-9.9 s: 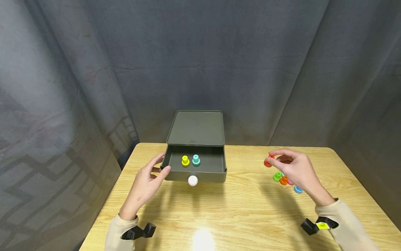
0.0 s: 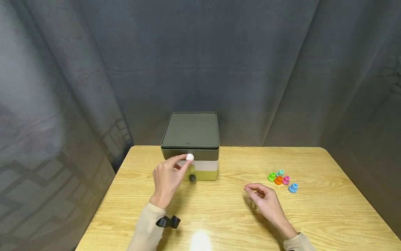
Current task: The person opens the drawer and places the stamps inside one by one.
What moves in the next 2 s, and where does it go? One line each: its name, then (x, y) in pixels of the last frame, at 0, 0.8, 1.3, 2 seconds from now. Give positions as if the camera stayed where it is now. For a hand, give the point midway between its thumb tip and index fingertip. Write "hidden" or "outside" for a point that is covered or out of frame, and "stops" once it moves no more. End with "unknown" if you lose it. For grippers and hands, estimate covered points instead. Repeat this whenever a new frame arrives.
left hand: (191, 159) (190, 163) (194, 171) (194, 172)
right hand: (249, 189) (252, 191) (255, 193) (256, 195)

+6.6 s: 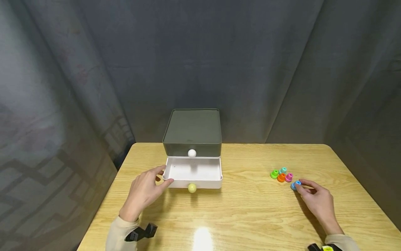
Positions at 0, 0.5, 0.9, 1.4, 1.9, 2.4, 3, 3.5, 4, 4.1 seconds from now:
blue stamp: (296, 185) (296, 181) (295, 177) (292, 175) (286, 172) (277, 171) (265, 172) (254, 171) (244, 170) (242, 169)
right hand: (303, 184) (304, 180) (303, 176) (299, 174) (293, 171) (283, 170) (271, 170) (258, 170) (249, 169) (247, 168)

